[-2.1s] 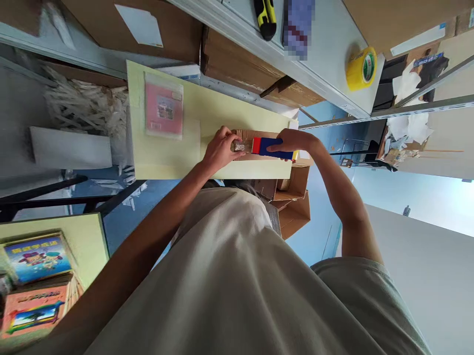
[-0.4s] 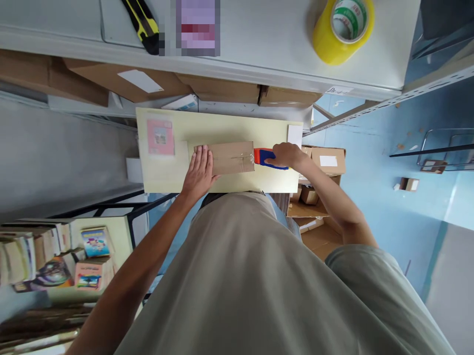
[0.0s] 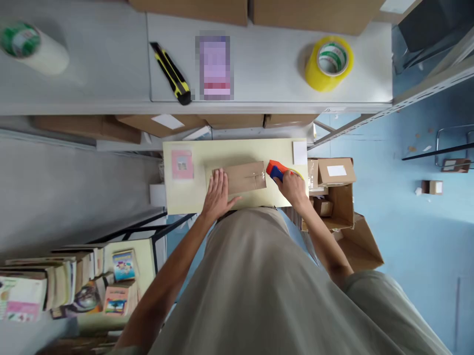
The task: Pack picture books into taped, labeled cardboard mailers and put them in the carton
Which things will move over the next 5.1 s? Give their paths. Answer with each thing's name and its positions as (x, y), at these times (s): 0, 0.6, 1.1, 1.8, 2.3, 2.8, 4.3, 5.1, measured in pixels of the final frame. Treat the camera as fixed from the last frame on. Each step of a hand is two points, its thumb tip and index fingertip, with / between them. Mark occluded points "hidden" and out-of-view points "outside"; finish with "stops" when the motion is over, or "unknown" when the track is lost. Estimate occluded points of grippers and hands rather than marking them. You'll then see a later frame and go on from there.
small brown cardboard mailer: (240, 177) (239, 177) (235, 173) (237, 170) (242, 166) (241, 171) (240, 165) (243, 166)
orange and blue tape dispenser: (280, 173) (270, 53) (272, 68) stops
left hand: (241, 194)/(227, 173) (278, 129)/(272, 70) (222, 178)/(208, 170) (216, 172)/(218, 184) (225, 191)/(226, 186) unknown
right hand: (276, 177)/(284, 178) (271, 71)/(275, 67) (258, 158)/(269, 145) (262, 164)/(259, 161) (264, 185)/(264, 188) (265, 163)/(263, 167) (265, 162)/(268, 168) (239, 175)/(245, 179)

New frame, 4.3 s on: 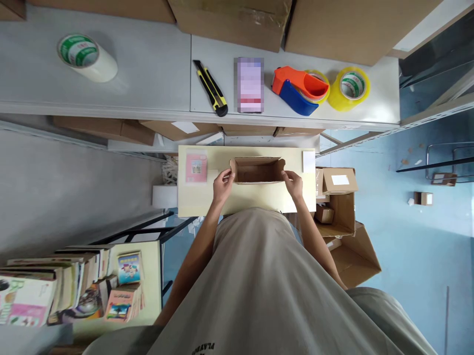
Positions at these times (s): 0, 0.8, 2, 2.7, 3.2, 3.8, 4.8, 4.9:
pink picture book in translucent wrap: (196, 167) (194, 167) (197, 168) (267, 160) (258, 173) (256, 180) (257, 174) (257, 174)
left hand: (233, 172)/(232, 170) (204, 178)/(195, 171) unknown
right hand: (282, 169)/(282, 175) (264, 180)/(266, 184) (217, 177)/(223, 176) (278, 158)/(272, 155) (270, 168)/(264, 168) (266, 174)/(262, 175) (267, 189)/(269, 177) (269, 186)/(269, 178)

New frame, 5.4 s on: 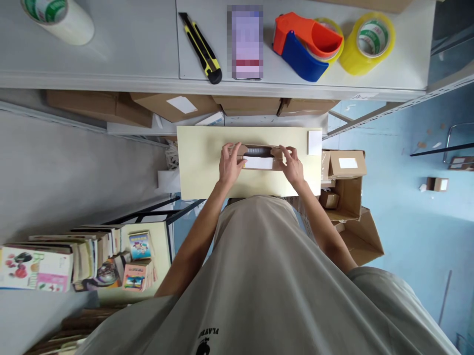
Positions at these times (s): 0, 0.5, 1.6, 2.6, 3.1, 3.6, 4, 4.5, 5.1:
orange and blue tape dispenser: (308, 45) (308, 45) (308, 45) (304, 51) (270, 144) (243, 163) (234, 178) (231, 185) (244, 174)
left hand: (245, 161)/(240, 145) (242, 161)/(240, 153) (251, 163)/(243, 158) (277, 110)/(285, 108) (260, 163)/(258, 159) (232, 164)/(228, 151) (215, 176)/(220, 168) (213, 172)/(220, 180) (222, 160)/(223, 167)
right hand: (282, 160)/(279, 147) (280, 162)/(276, 154) (271, 162)/(281, 159) (299, 70)/(305, 60) (263, 156)/(270, 155) (240, 177)/(253, 170) (231, 193)/(249, 183) (224, 193)/(247, 189) (233, 180)/(259, 181)

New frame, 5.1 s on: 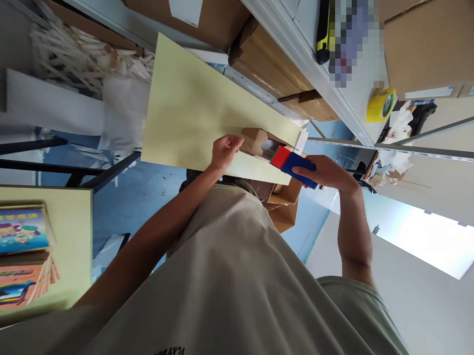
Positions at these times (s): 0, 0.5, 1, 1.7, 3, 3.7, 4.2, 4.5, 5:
small brown cardboard mailer: (262, 144) (259, 144) (259, 145) (267, 149) (271, 150) (271, 153) (266, 151) stops
orange and blue tape dispenser: (294, 166) (283, 153) (281, 152) (279, 158) (285, 157) (300, 166) (290, 162) (285, 160) (294, 163)
left hand: (246, 135)/(239, 142) (246, 135)/(244, 140) (249, 138)/(245, 139) (268, 164)/(266, 132) (268, 155)/(265, 144) (263, 170)/(263, 137) (261, 172)/(259, 137) (259, 171)/(259, 136) (253, 168)/(257, 141)
right hand: (286, 168)/(301, 175) (277, 154)/(291, 161) (273, 151)/(287, 158) (274, 158)/(285, 161) (279, 158)/(287, 158) (293, 168)/(295, 169) unknown

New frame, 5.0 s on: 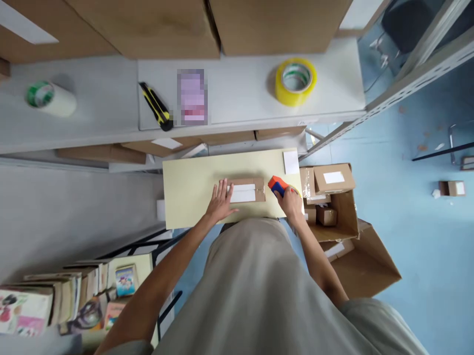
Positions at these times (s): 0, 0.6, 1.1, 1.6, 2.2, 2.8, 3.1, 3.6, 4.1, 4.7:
small brown cardboard mailer: (244, 190) (235, 197) (242, 191) (245, 191) (239, 175) stops
orange and blue tape dispenser: (281, 187) (244, 83) (246, 92) stops
white adhesive label: (291, 162) (291, 162) (291, 162) (291, 162) (291, 162) (291, 162) (291, 162) (291, 162) (292, 159) (293, 152)
left hand: (238, 210)/(232, 185) (264, 148)/(237, 97) (232, 185)/(226, 179) (232, 192)/(232, 190) (222, 191)/(223, 187) (212, 190)/(213, 182) (231, 185)/(232, 179) (248, 182)/(248, 177) (274, 175)/(276, 166) (290, 170)/(286, 158)
right hand: (278, 191)/(285, 192) (240, 96)/(250, 92) (248, 166)/(265, 152) unknown

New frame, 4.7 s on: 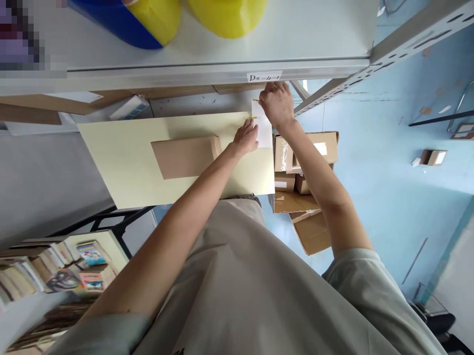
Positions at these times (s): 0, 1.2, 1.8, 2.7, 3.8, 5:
white adhesive label: (261, 122) (292, 112) (229, 162) (138, 194) (98, 203) (106, 217)
left hand: (261, 144)/(257, 126) (272, 143)/(263, 122) (201, 182)/(204, 182) (115, 218)/(127, 215) (92, 229)/(98, 225) (5, 188)/(33, 169)
right hand: (253, 93)/(256, 103) (298, 106)/(291, 110) (245, 157)/(253, 164) (130, 193)/(164, 193) (115, 220)/(112, 219) (102, 224)/(112, 226)

